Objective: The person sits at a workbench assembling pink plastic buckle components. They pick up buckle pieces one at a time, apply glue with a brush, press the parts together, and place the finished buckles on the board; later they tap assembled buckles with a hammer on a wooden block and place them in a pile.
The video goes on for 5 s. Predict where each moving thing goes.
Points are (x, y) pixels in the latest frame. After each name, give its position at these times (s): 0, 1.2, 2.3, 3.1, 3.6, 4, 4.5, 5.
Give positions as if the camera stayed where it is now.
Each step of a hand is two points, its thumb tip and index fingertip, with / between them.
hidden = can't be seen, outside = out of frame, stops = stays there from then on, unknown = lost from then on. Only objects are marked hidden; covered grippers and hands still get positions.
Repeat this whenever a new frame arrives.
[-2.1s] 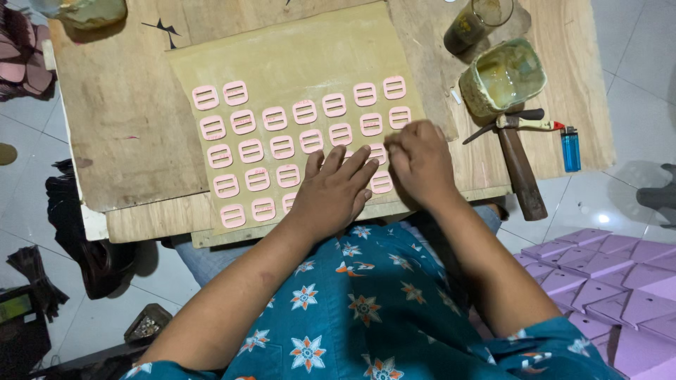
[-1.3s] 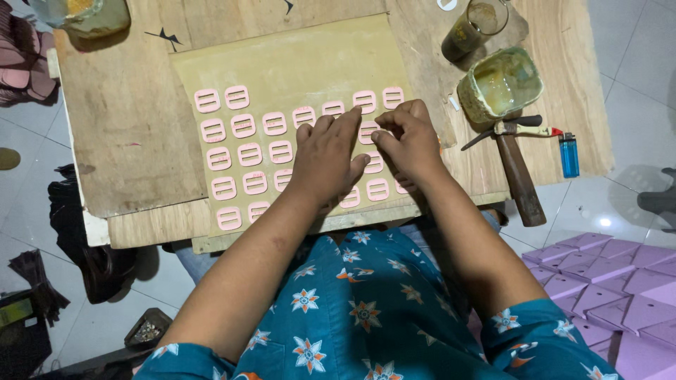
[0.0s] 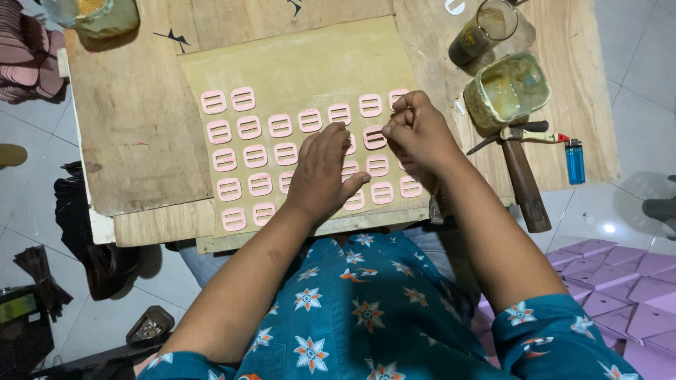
pink plastic buckle: (370, 104) (370, 104) (368, 103) (386, 104) (369, 110) stops
left hand: (366, 179)/(347, 132) (365, 176)/(355, 139) (356, 121)/(359, 97) (365, 141)/(351, 90) (364, 144)/(333, 89) (364, 144)/(333, 92) (364, 143)/(340, 98) (365, 144)/(360, 109)
right hand: (384, 125)/(395, 106) (379, 126)/(390, 112) (366, 110)/(371, 79) (393, 99)/(391, 90) (376, 97)/(377, 96) (378, 97)/(379, 95) (376, 96)/(378, 93) (372, 94)/(376, 91)

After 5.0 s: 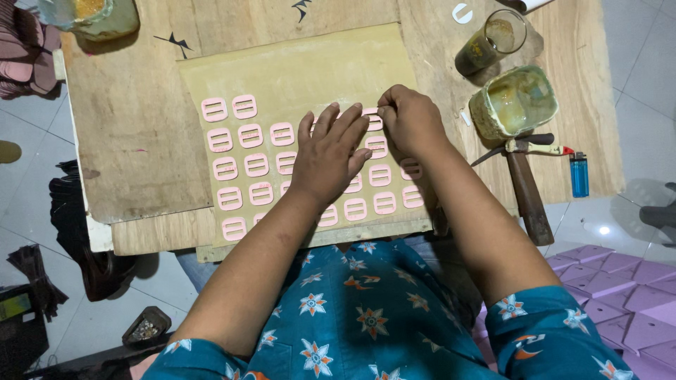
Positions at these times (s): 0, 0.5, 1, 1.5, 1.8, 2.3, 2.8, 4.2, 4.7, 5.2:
pink plastic buckle: (411, 169) (411, 169) (411, 169) (411, 169) (411, 169) (402, 182) (401, 192) (394, 178) stops
left hand: (369, 155)/(364, 119) (368, 152)/(368, 122) (367, 156)/(375, 124) (365, 162)/(372, 130) (359, 170)/(369, 138) (382, 190)/(395, 166) (381, 189)/(392, 162) (366, 192)/(372, 154) (366, 192)/(374, 159) (365, 191)/(374, 163)
right hand: (377, 104)/(381, 101) (382, 114)/(384, 107) (386, 158)/(386, 139) (434, 194)/(441, 179) (430, 207)/(432, 195) (401, 192)/(408, 172) (405, 199)/(415, 190) (403, 168)/(412, 156) stops

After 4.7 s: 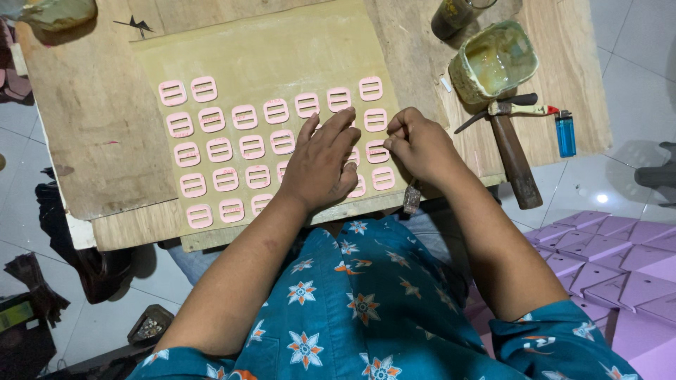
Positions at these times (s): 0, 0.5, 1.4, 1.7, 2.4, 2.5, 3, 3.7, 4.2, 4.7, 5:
pink plastic buckle: (375, 119) (375, 119) (375, 119) (375, 119) (392, 122) (398, 112) (375, 123) stops
left hand: (350, 167)/(356, 133) (349, 166)/(356, 137) (355, 167)/(368, 148) (355, 168)/(368, 147) (354, 167)/(369, 148) (354, 168)/(368, 149) (355, 171)/(352, 145) (353, 168)/(350, 139) (357, 169)/(355, 137) (361, 167)/(372, 128) (360, 170)/(367, 124)
right hand: (387, 142)/(397, 128) (387, 141)/(396, 129) (383, 138)/(393, 116) (375, 131)/(384, 109) (403, 129)/(410, 123) (410, 119)/(414, 112) (386, 113)/(396, 100) (385, 114)/(396, 101) (385, 112)/(396, 100) (382, 109)/(395, 89) (369, 92)/(372, 68)

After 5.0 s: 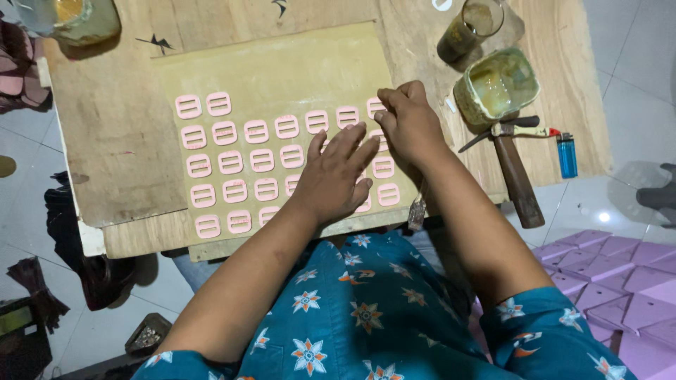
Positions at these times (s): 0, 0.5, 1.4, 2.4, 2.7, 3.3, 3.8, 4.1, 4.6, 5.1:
pink plastic buckle: (377, 108) (378, 112) (380, 111) (377, 111) (377, 110) (376, 108) (389, 126) stops
orange-handled glue brush: (421, 194) (421, 194) (421, 194) (421, 194) (421, 194) (421, 194) (421, 194) (429, 196) (437, 198) (440, 178)
left hand: (365, 185)/(373, 142) (371, 144)/(361, 95) (372, 150)/(354, 92) (371, 149)/(353, 96) (372, 148)/(361, 100) (372, 148)/(369, 114) (351, 141)/(364, 108) (371, 154)/(365, 108) (310, 163)/(293, 125) (331, 201)/(308, 160)
right hand: (375, 111)/(379, 89) (372, 114)/(381, 95) (389, 105)/(392, 90) (385, 105)/(393, 90) (384, 105)/(394, 91) (383, 107)/(394, 96) (360, 155)/(373, 112) (399, 175)/(415, 141) (432, 193)/(441, 174) (421, 176)/(440, 158)

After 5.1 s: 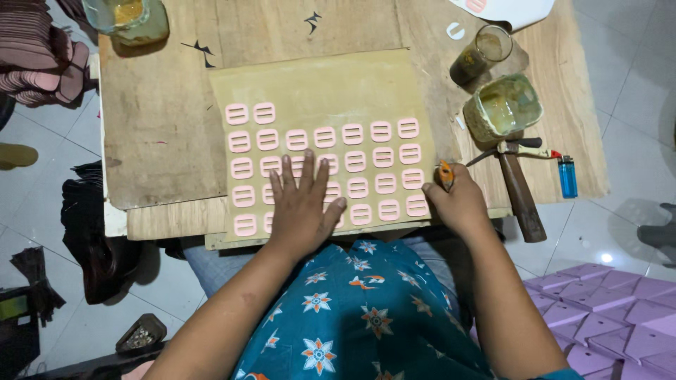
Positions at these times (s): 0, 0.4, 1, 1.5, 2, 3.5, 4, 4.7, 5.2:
orange-handled glue brush: (447, 184) (422, 202) (441, 189) (433, 190) (422, 175) (439, 189) stops
left hand: (342, 200)/(324, 161) (343, 184)/(330, 146) (307, 191)/(290, 154) (307, 192)/(288, 153) (301, 190)/(278, 153) (255, 196)/(245, 177) (264, 197)/(247, 176) (255, 195)/(244, 177) (305, 234)/(304, 217)
right hand: (428, 185)/(447, 170) (406, 207)/(417, 180) (419, 194)/(439, 176) (412, 192)/(436, 170) (406, 180)/(418, 163) (387, 189)/(396, 168) (358, 178)/(354, 156) (347, 218)/(346, 209) (349, 221)/(349, 210)

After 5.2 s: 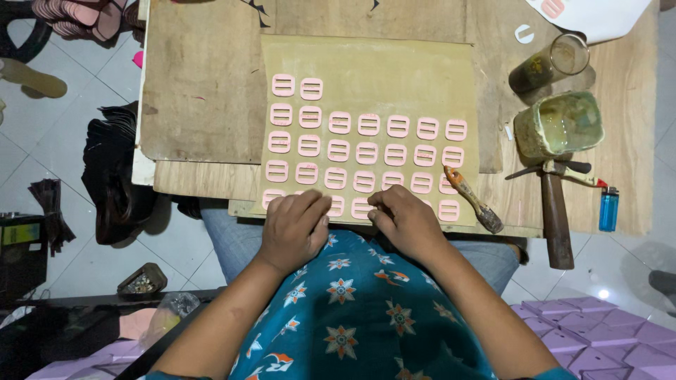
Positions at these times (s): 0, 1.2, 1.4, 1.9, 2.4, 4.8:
left hand: (325, 219)/(328, 201) (376, 177)/(342, 131) (381, 179)/(343, 132) (380, 178)/(343, 131) (372, 177)/(340, 131) (335, 183)/(321, 141)
right hand: (371, 214)/(373, 203) (376, 209)/(378, 201) (379, 208)/(381, 199) (378, 208)/(381, 200) (375, 210)/(376, 199) outside

